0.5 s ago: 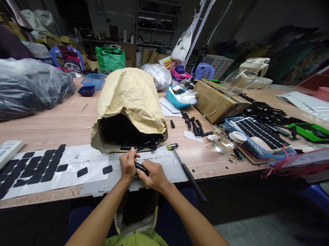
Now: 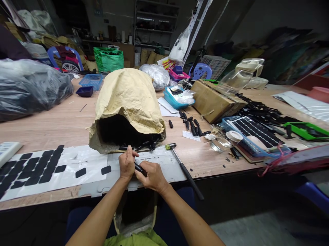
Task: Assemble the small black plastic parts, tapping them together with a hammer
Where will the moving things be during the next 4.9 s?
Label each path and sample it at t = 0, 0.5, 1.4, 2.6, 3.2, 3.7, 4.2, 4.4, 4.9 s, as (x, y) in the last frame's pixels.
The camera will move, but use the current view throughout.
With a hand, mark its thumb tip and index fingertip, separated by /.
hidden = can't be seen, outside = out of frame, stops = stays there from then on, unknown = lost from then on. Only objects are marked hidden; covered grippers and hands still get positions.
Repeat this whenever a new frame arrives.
black plastic part: (140, 169) (137, 167) (140, 168) (137, 159) (138, 157) (145, 191) hidden hidden hidden
black plastic part: hidden hidden hidden hidden hidden hidden (125, 148) (127, 149) (139, 159)
left hand: (130, 145)/(139, 156) (146, 161)/(147, 162) (138, 153)/(144, 159) (132, 148)/(134, 147) (134, 152)/(132, 144) (125, 149)/(126, 144) (126, 149)/(126, 144) (127, 150)/(128, 148) (138, 161)/(139, 157)
right hand: (137, 171)/(143, 174) (137, 171)/(139, 171) (137, 169)/(141, 172) (140, 163)/(138, 157) (141, 162)/(140, 156) (149, 191)/(148, 189) (147, 197)/(144, 197) (149, 199)/(144, 199) (179, 162)/(180, 164)

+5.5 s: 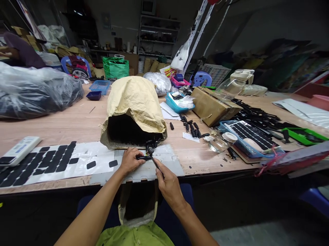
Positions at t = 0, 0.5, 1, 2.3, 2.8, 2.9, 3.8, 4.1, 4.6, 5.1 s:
small hammer with black grip: (157, 168) (154, 172) (187, 159) (184, 156) (183, 155) (183, 155) (184, 154) (168, 166) (160, 171) (165, 166)
black plastic part: hidden hidden hidden hidden (147, 144) (145, 145) (143, 160) stops
left hand: (144, 161)/(145, 157) (144, 160)/(143, 155) (144, 162)/(145, 159) (152, 202)/(152, 200) (152, 146)/(145, 147) (148, 148)/(144, 149) (144, 161)/(144, 158) stops
right hand: (158, 170)/(154, 158) (153, 171)/(149, 159) (184, 154)/(183, 151) (181, 151)/(181, 148) (181, 151)/(181, 147) (181, 151)/(181, 148) (182, 150)/(181, 146) (168, 163)/(163, 153) (160, 169)/(154, 158) (165, 165)/(161, 155)

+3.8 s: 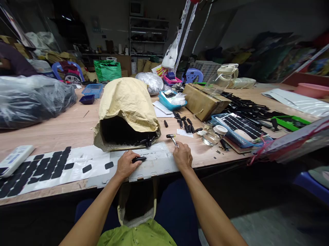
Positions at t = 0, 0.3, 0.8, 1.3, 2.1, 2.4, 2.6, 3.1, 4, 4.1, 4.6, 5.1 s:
small hammer with black grip: (179, 150) (162, 163) (155, 169) (160, 163) (179, 157) stops
black plastic part: (139, 159) (139, 159) (139, 159) (138, 159) (139, 157) (140, 159) (151, 188) hidden hidden hidden hidden hidden
black plastic part: hidden hidden hidden hidden hidden hidden hidden hidden (142, 151) (143, 155) (144, 156) (143, 158)
left hand: (140, 160)/(140, 157) (139, 161)/(140, 157) (139, 160)/(140, 159) (140, 161)/(140, 158) (138, 155)/(140, 160) (139, 159)/(142, 163) (150, 187)/(153, 189) (146, 193)/(145, 189) (141, 153)/(141, 151) (141, 157)/(141, 154) (142, 158)/(142, 156) (143, 160)/(142, 157)
right hand: (177, 147)/(175, 142) (162, 160)/(157, 151) (155, 166)/(149, 156) (160, 162)/(156, 153) (176, 153)/(175, 146) stops

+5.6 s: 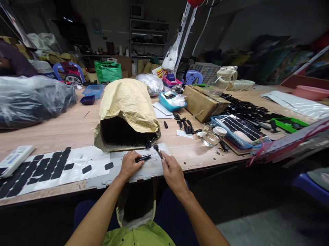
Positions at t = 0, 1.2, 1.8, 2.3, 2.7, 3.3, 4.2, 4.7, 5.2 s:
small hammer with black grip: (165, 163) (181, 156) (179, 154) (179, 155) (178, 154) (179, 154) (178, 153) (157, 166) (153, 169)
black plastic part: (143, 159) (143, 158) (152, 181) hidden hidden hidden hidden hidden hidden
black plastic part: hidden hidden hidden hidden hidden (131, 141) (143, 157) stops
left hand: (143, 161)/(142, 159) (142, 161)/(142, 159) (151, 185)/(152, 182) (144, 196)/(144, 194) (153, 175)/(154, 178) (134, 142)/(132, 143) (142, 160)/(142, 155) (142, 158)/(144, 155) (141, 159)/(143, 159)
right hand: (165, 159)/(161, 151) (177, 153)/(176, 147) (175, 148)/(175, 144) (175, 148)/(176, 144) (175, 148)/(175, 144) (175, 148)/(175, 144) (175, 149)/(174, 142) (157, 164)/(152, 155) (152, 165)/(147, 157)

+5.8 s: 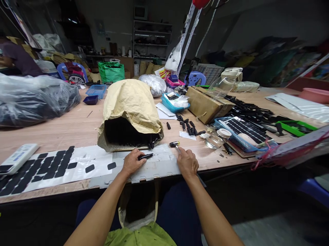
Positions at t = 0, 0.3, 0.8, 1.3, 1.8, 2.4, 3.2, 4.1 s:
small hammer with black grip: (184, 158) (183, 159) (183, 158) (183, 158) (183, 158) (183, 159) (164, 164) (163, 161)
black plastic part: (145, 156) (151, 167) hidden hidden hidden hidden hidden hidden
black plastic part: hidden hidden hidden hidden (148, 139) (143, 155) stops
left hand: (144, 158)/(145, 156) (151, 172)/(152, 170) (147, 197)/(146, 198) (156, 153)/(156, 154) (148, 143)/(146, 143) (143, 160)/(144, 153) (144, 157)/(145, 155) (144, 158)/(142, 148)
right hand: (181, 153)/(179, 148) (180, 153)/(179, 147) (180, 153)/(179, 146) (180, 152)/(179, 146) (179, 153)/(179, 146) (180, 153)/(179, 146) (163, 159)/(159, 152) (159, 158)/(154, 151)

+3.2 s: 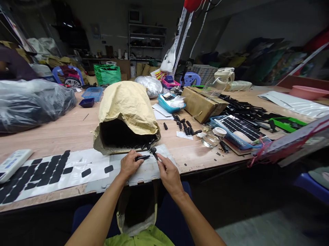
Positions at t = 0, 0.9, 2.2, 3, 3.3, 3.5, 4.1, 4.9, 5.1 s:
small hammer with black grip: (161, 165) (160, 163) (178, 157) (178, 157) (178, 157) (178, 157) (179, 157) (157, 171) (154, 171)
black plastic part: (142, 158) (143, 159) (159, 213) hidden hidden hidden hidden hidden hidden
black plastic part: hidden hidden hidden hidden (148, 143) (147, 144) (143, 161) stops
left hand: (142, 159)/(143, 157) (141, 160)/(140, 150) (155, 213)/(159, 210) (153, 164)/(153, 166) (150, 147)/(147, 145) (146, 148)/(145, 147) (141, 163)/(142, 159) stops
right hand: (161, 161)/(157, 153) (156, 160)/(152, 153) (173, 150)/(172, 145) (173, 150)/(173, 147) (172, 150)/(173, 147) (172, 150)/(172, 147) (173, 150)/(172, 144) (155, 166)/(150, 159) (151, 167)/(146, 160)

